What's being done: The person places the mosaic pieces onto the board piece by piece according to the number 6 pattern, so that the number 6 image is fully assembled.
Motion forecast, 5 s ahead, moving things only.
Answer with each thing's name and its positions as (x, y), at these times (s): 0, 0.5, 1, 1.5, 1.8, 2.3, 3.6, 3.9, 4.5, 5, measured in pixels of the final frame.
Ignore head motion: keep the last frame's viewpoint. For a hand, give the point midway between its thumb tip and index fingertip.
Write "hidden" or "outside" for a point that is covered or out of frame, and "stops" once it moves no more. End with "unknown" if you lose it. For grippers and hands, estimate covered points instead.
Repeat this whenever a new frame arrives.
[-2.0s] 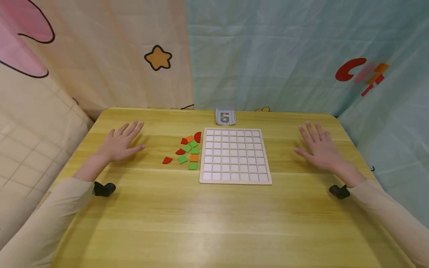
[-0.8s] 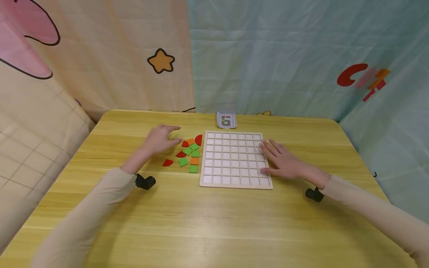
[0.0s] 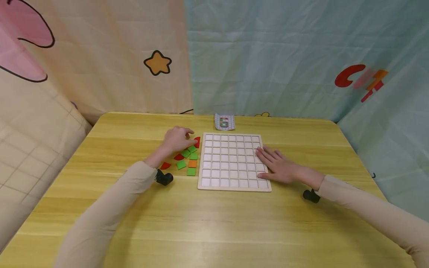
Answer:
red quarter-circle tile: (198, 139) (198, 138) (199, 138) (199, 137) (198, 137) (197, 137) (227, 140) (233, 141) (240, 144) (240, 145)
left hand: (192, 137) (196, 138) (197, 137) (196, 136) (195, 138) (195, 136) (225, 140) (232, 142) (238, 144) (239, 144)

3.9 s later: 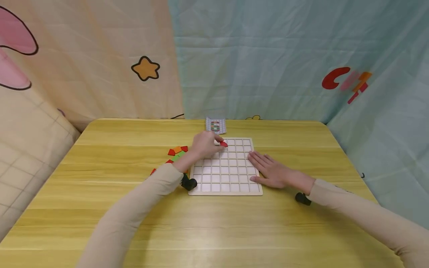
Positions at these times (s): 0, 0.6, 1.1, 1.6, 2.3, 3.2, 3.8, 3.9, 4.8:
red quarter-circle tile: (224, 144) (230, 148) stops
left hand: (222, 145) (229, 147) (230, 148) (230, 149) (227, 148) (196, 141) (177, 144) (176, 145) (174, 151)

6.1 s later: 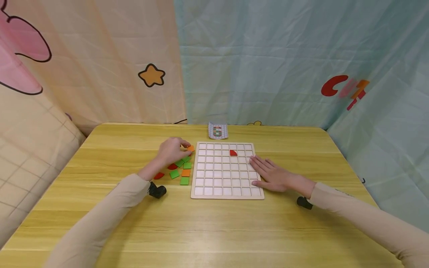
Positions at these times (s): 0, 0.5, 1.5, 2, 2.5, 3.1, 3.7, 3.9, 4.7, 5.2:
orange square tile: (191, 148) (203, 149) (221, 151) (225, 152) stops
left hand: (189, 150) (201, 150) (220, 152) (223, 152) (224, 153) (224, 153) (217, 149) (211, 148) (189, 150) (187, 153)

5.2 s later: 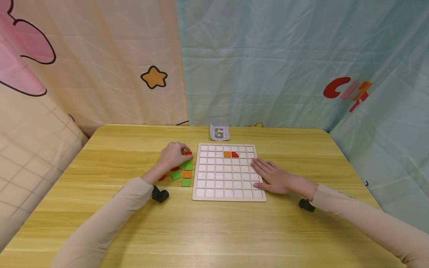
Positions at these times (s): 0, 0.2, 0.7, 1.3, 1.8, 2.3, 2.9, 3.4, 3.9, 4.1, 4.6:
red quarter-circle tile: (188, 153) (190, 153) (190, 152) (191, 151) (194, 148) (204, 149) (215, 151) (219, 152) stops
left hand: (189, 154) (189, 154) (188, 152) (189, 152) (194, 149) (204, 151) (215, 152) (219, 154) stops

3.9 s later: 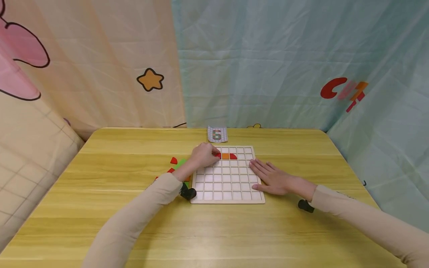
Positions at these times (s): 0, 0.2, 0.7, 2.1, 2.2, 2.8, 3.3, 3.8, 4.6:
left hand: (218, 156) (218, 156) (218, 157) (193, 153) (190, 153) (181, 160) stops

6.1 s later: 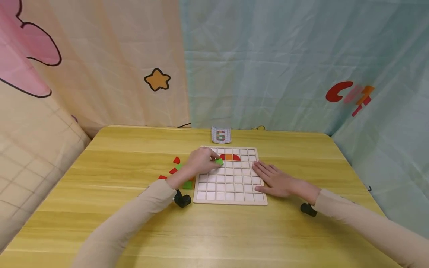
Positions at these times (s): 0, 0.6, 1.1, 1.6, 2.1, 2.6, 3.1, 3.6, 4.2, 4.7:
left hand: (218, 163) (219, 164) (219, 164) (219, 164) (217, 163) (205, 160) (193, 162) (188, 177) stops

